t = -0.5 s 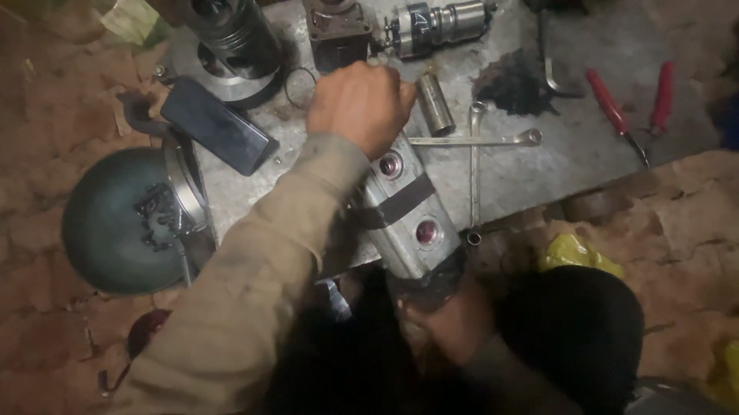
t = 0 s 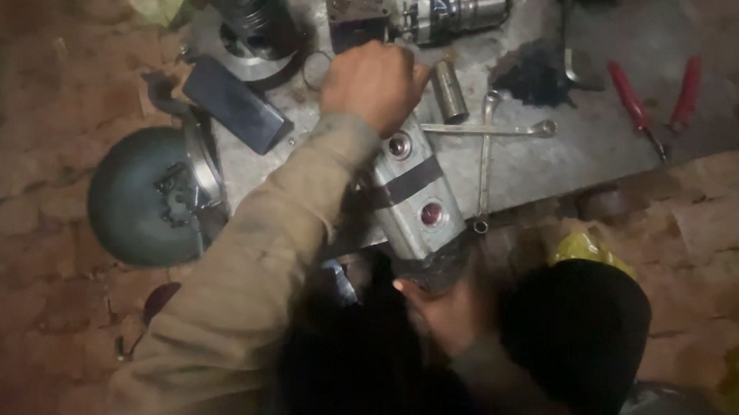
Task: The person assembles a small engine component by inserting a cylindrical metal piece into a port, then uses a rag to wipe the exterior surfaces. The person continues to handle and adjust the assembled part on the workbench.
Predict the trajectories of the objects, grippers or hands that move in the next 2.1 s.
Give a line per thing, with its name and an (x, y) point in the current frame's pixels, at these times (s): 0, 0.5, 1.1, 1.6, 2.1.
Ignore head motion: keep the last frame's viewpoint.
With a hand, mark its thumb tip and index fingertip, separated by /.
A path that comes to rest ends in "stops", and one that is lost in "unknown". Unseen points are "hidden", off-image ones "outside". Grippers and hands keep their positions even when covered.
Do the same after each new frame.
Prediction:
right hand: (401, 288)/(443, 240) (427, 294)/(418, 265) (420, 291)/(420, 256) (425, 293)/(422, 267) (480, 290)/(496, 275)

